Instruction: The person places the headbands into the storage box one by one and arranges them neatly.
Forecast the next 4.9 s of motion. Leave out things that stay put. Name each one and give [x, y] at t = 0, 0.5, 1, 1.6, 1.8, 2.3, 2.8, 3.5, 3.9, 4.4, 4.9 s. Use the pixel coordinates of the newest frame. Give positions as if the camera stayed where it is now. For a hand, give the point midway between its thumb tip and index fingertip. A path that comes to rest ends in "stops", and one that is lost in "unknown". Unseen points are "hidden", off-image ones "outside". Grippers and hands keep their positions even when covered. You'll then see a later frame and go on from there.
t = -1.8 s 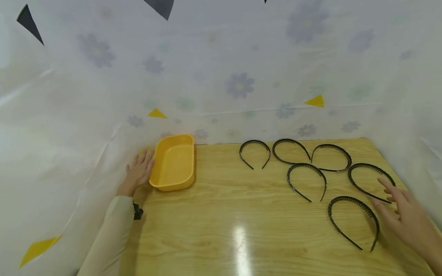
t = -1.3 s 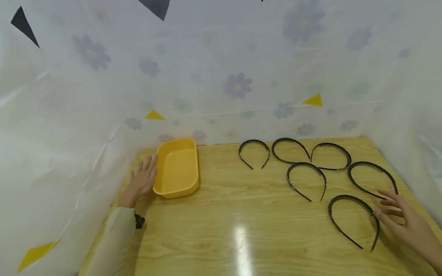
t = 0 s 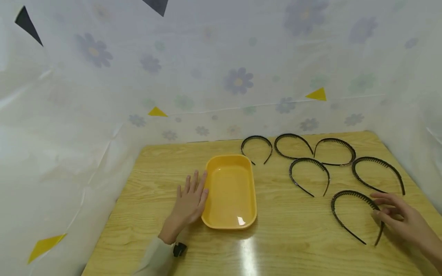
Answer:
yellow plastic storage box: [229, 192] [249, 193] [259, 194] stops
black toothed headband: [357, 213] [357, 213] [357, 213] [357, 211] [357, 211] [358, 208] [351, 198] [338, 184] [329, 178] [317, 172] [308, 166]
left hand: [208, 181] [226, 183] [234, 181] [232, 177] stops
right hand: [374, 204] [372, 207] [373, 207] [374, 203] [374, 204] [375, 201] [372, 195] [360, 180] [350, 174] [338, 167] [329, 163]

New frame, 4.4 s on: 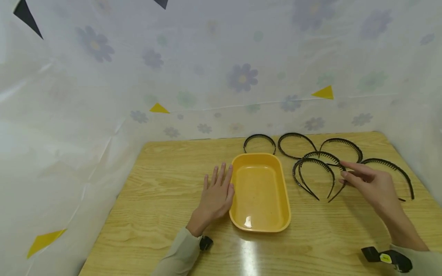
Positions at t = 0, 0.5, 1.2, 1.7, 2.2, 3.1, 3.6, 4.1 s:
black toothed headband: [322, 173] [313, 168] [292, 161] [279, 164] [268, 170] [255, 174] [253, 178] [252, 181]
right hand: [344, 169] [334, 164] [311, 157] [297, 159] [286, 165] [272, 172] [268, 174] [266, 177]

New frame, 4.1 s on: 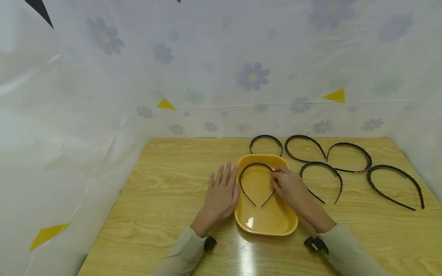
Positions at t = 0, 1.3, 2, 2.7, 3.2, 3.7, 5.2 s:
right hand: [272, 178] [271, 180] [286, 172] [315, 164] [338, 162] [345, 168] [338, 180]

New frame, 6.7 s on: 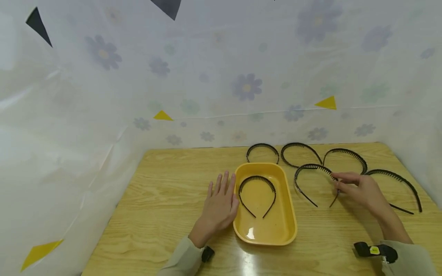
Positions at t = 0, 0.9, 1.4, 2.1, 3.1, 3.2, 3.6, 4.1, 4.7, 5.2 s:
black toothed headband: [317, 182] [311, 177] [303, 177] [289, 177] [273, 181] [271, 182] [265, 183] [260, 186] [258, 189] [257, 190]
right hand: [336, 179] [331, 174] [324, 174] [309, 175] [292, 179] [290, 180] [283, 182] [276, 183] [273, 185] [272, 184]

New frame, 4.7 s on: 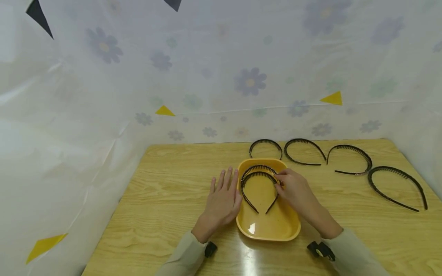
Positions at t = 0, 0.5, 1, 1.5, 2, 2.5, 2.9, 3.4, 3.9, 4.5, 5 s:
right hand: [277, 182] [276, 181] [276, 185] [276, 185] [275, 183] [275, 183] [276, 184] [278, 180] [302, 168] [333, 157] [351, 158]

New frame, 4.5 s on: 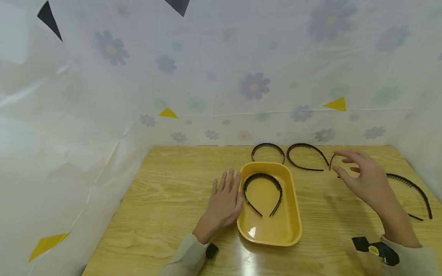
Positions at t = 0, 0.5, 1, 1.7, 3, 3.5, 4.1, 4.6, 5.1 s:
black toothed headband: [406, 191] [406, 191] [406, 191] [406, 191] [401, 195] [400, 194] hidden hidden [390, 186]
right hand: [336, 162] [355, 163] [382, 163] [416, 172] [414, 191] [417, 189] unknown

